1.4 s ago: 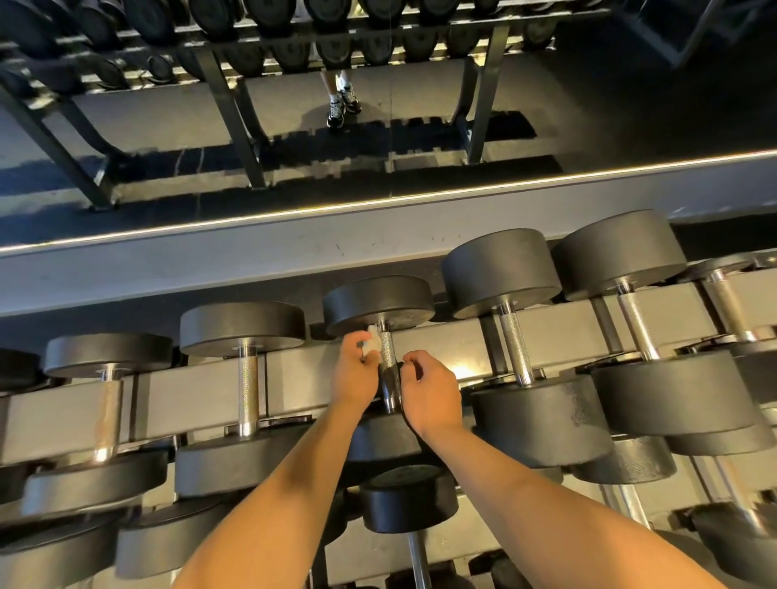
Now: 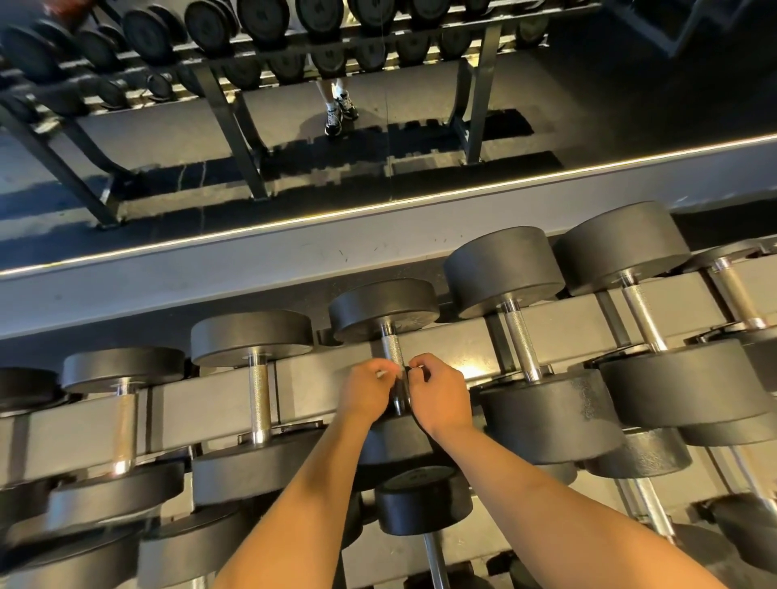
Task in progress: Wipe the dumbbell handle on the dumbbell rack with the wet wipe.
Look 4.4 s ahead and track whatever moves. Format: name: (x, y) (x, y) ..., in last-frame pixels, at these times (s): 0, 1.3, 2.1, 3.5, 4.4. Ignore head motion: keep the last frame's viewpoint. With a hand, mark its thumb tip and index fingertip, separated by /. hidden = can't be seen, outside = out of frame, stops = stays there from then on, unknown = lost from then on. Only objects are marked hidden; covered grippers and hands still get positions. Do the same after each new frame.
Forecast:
white wet wipe: (385, 373) outside outside (435, 562) (427, 539)
left hand: (392, 372)/(402, 369) outside outside (436, 567)/(437, 564) (426, 549)/(430, 534)
right hand: (417, 366)/(407, 369) outside outside (453, 578)/(450, 564) (455, 579)/(451, 562)

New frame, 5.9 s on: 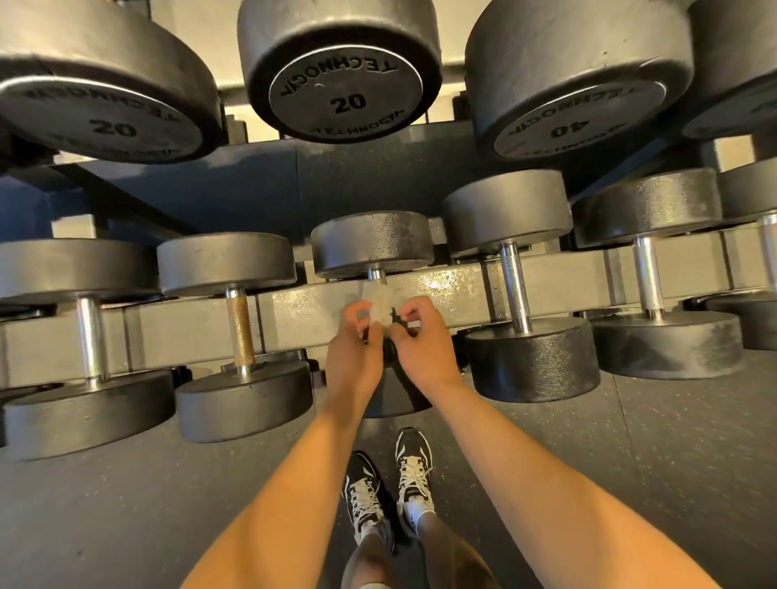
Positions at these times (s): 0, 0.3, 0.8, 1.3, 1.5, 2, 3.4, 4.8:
left hand: (371, 325)/(368, 304) (364, 319)/(358, 298) (362, 314)/(376, 322) (359, 315)/(377, 324) (360, 317)/(376, 326) (361, 316)/(376, 319) (357, 315)/(377, 319) (359, 320)/(359, 301)
right hand: (395, 325)/(398, 312) (392, 315)/(386, 304) (380, 299)/(387, 294) (378, 288)/(380, 282) (386, 304)/(382, 301) (389, 303)/(387, 301) (386, 296)/(382, 294) (390, 321)/(384, 319)

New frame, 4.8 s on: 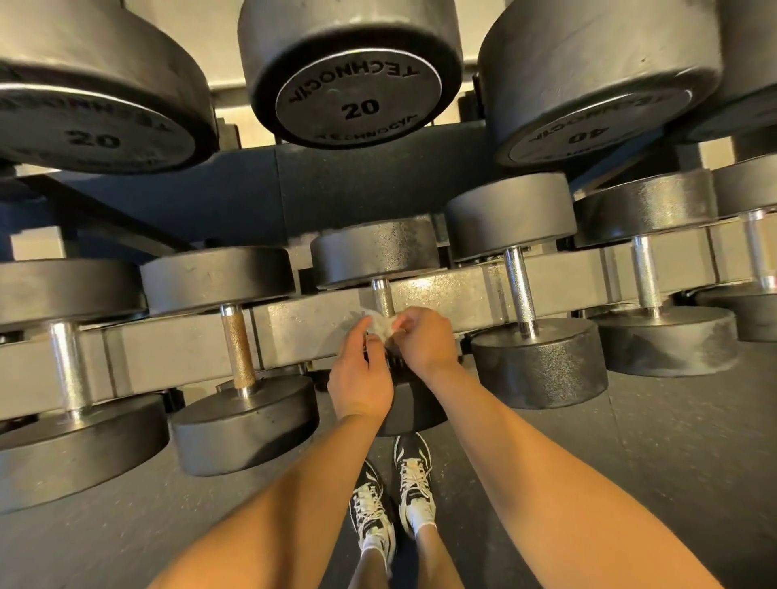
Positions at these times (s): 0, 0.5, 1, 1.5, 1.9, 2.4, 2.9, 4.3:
white wet wipe: (381, 324) (389, 331) (387, 302) (363, 299) (382, 306) (385, 298) (383, 317) (265, 367)
left hand: (368, 334)/(365, 313) (393, 333)/(400, 321) (374, 301)/(373, 293) (358, 300)/(356, 292) (383, 306)/(389, 297) (391, 293)/(391, 281) (390, 313)/(395, 303) (250, 363)/(263, 348)
right hand: (398, 331)/(391, 330) (404, 326)/(393, 330) (413, 325)/(403, 317) (411, 329)/(404, 317) (410, 330)/(404, 317) (413, 328)/(405, 318) (418, 332)/(406, 322) (264, 367)/(267, 359)

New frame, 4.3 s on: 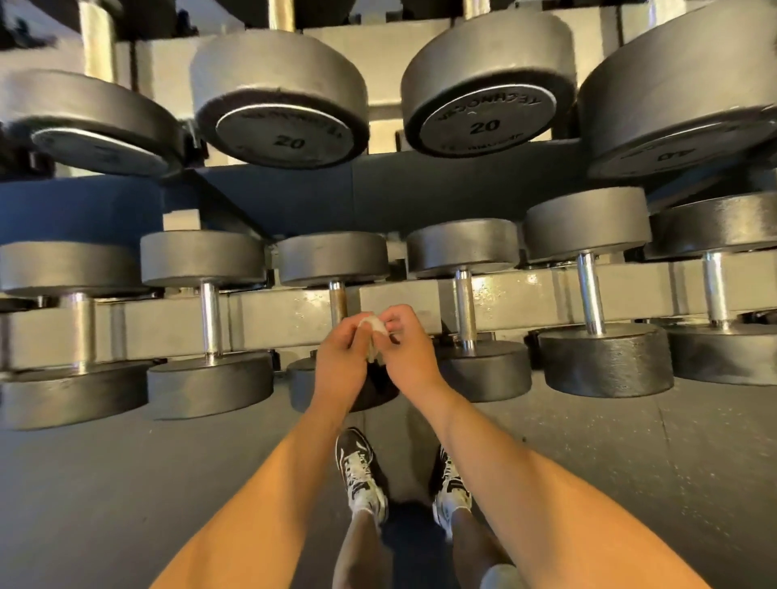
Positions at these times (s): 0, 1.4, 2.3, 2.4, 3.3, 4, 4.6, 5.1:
white wet wipe: (375, 330) outside (272, 4) (272, 30) outside outside (281, 33) (286, 29)
left hand: (364, 325)/(373, 315) outside (272, 5)/outside (276, 30)/(272, 22) outside outside (278, 31)/(281, 32) (279, 19)/(290, 29)
right hand: (376, 329)/(378, 324) outside outside outside outside (297, 3)/outside stops

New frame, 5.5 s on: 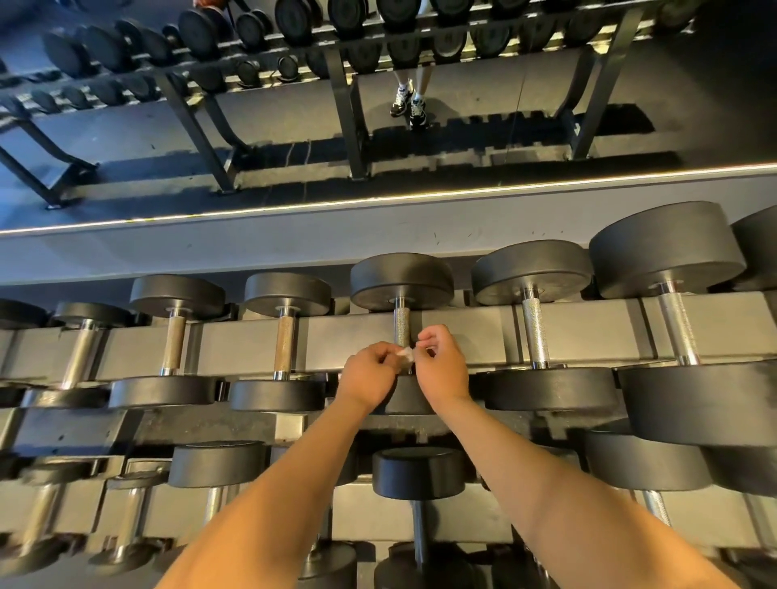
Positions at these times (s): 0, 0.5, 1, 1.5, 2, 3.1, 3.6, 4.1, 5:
white wet wipe: (406, 356) (405, 312) (403, 326) (399, 332) (402, 339) (395, 318) (396, 314) (399, 321) (402, 360)
left hand: (393, 352)/(403, 348) (390, 337)/(382, 317) (389, 333)/(397, 331) (387, 333)/(401, 338) (386, 336)/(399, 340) (387, 333)/(386, 324) (386, 333)/(385, 323) (386, 334)/(388, 324) (389, 333)/(401, 355)
right hand: (416, 346)/(415, 336) (420, 317)/(413, 309) (411, 329)/(405, 327) (408, 339)/(402, 333) (413, 349)/(402, 341) (403, 319)/(395, 300) (401, 307)/(400, 303) (406, 314)/(404, 310) (405, 367)/(404, 370)

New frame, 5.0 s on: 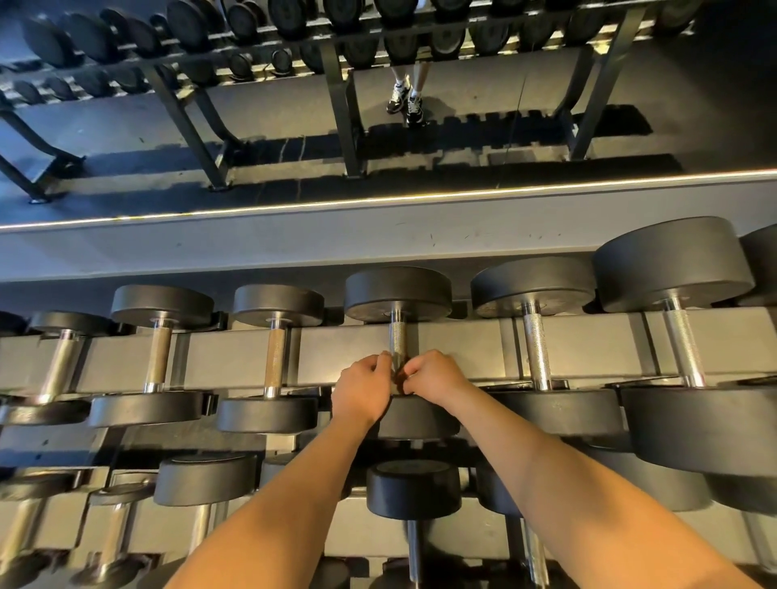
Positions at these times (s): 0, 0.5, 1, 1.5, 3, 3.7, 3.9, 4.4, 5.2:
white wet wipe: (398, 379) (404, 380) (395, 357) (380, 338) (406, 324) (394, 337) (395, 362) (399, 340) (399, 375)
left hand: (385, 351)/(397, 374) (380, 358)/(396, 362) (390, 353)/(388, 337) (375, 339)/(381, 329) (404, 323)/(409, 318) (398, 340)/(405, 329) (396, 367)/(405, 361) (405, 339)/(410, 331) (404, 377)/(412, 378)
right hand: (402, 385)/(400, 389) (406, 387)/(407, 376) (408, 352)/(407, 349) (414, 356)/(412, 346) (412, 361)/(405, 362) (413, 360)/(406, 358) (414, 361)/(408, 357) (414, 361)/(408, 358) (423, 361)/(413, 353)

